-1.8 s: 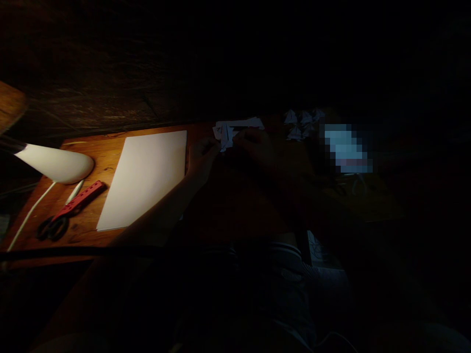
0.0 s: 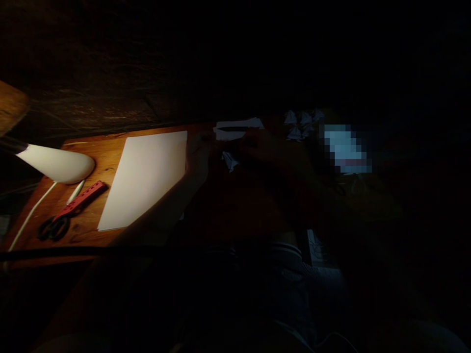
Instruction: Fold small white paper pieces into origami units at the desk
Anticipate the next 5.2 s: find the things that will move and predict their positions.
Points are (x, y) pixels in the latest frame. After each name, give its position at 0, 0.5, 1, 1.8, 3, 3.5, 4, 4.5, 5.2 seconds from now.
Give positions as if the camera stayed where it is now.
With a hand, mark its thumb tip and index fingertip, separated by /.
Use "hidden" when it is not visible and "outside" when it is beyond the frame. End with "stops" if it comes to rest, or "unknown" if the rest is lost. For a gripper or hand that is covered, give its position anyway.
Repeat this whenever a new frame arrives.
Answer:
small folded white paper piece: (230, 161) (230, 161) (230, 161) (230, 161) (228, 152) (226, 154) (227, 157) (229, 150) (230, 148)
left hand: (212, 137)/(212, 137) (215, 148)/(217, 147) (221, 158)/(230, 154) (208, 146)/(212, 145) (222, 158)/(225, 142) (220, 160)/(227, 149) (220, 159)/(227, 150) (225, 161)/(230, 150) (228, 162)/(230, 148)
right hand: (242, 149)/(239, 148) (245, 145)/(243, 146) (244, 148)/(239, 148) (243, 178)/(238, 168) (244, 171)/(241, 156) (236, 158)/(235, 149) (234, 159)/(229, 154) (236, 151)/(230, 147) (237, 149)/(234, 146)

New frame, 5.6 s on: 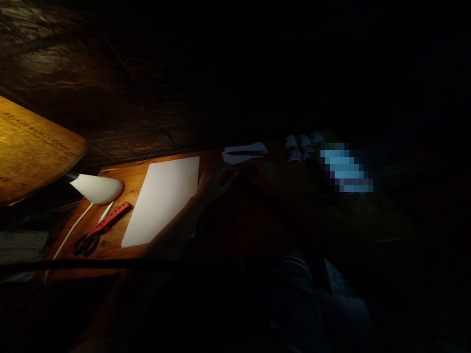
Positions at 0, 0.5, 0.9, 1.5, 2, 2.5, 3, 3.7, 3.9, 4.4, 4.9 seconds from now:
right hand: (245, 173)/(241, 171) (243, 175)/(238, 171) (243, 174)/(237, 170) (241, 176)/(238, 173) (241, 177)/(236, 171) (242, 175)/(239, 169) (242, 175)/(243, 167) (242, 176)/(242, 175) (241, 175)/(237, 172) (238, 173)/(239, 171) (234, 173)/(241, 175)

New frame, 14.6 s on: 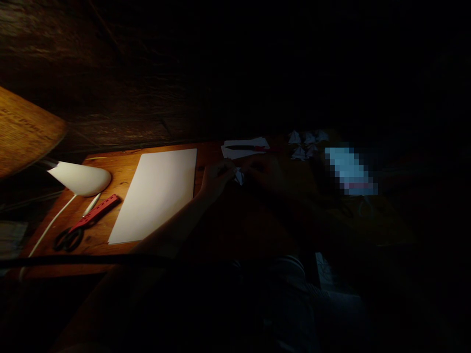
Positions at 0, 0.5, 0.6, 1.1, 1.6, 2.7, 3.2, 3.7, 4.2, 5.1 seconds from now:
small folded white paper piece: (239, 176) (238, 175) (238, 174) (238, 168) (238, 166) (237, 169) stops
left hand: (237, 170)/(234, 175) (238, 168)/(235, 171) (238, 167)/(235, 170) (235, 164)/(232, 165) (235, 165)/(234, 166) (238, 166)/(235, 162) (234, 167)/(229, 172) (236, 166)/(236, 169) (237, 166)/(234, 172) (233, 165)/(233, 166)

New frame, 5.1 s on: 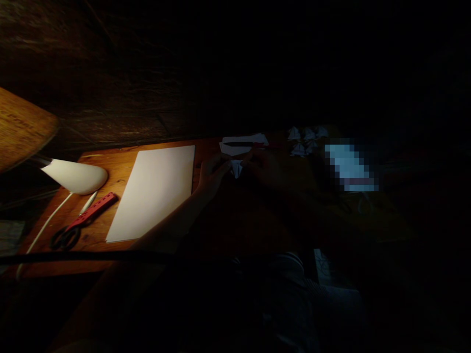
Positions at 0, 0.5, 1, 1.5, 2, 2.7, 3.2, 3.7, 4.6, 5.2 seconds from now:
left hand: (232, 162)/(232, 163) (232, 162)/(229, 166) (237, 164)/(235, 165) (233, 163)/(229, 167) (238, 164)/(233, 169) (240, 167)/(235, 166) (242, 169)/(234, 173) (241, 169)/(232, 174) (240, 167)/(232, 173) (237, 163)/(233, 167)

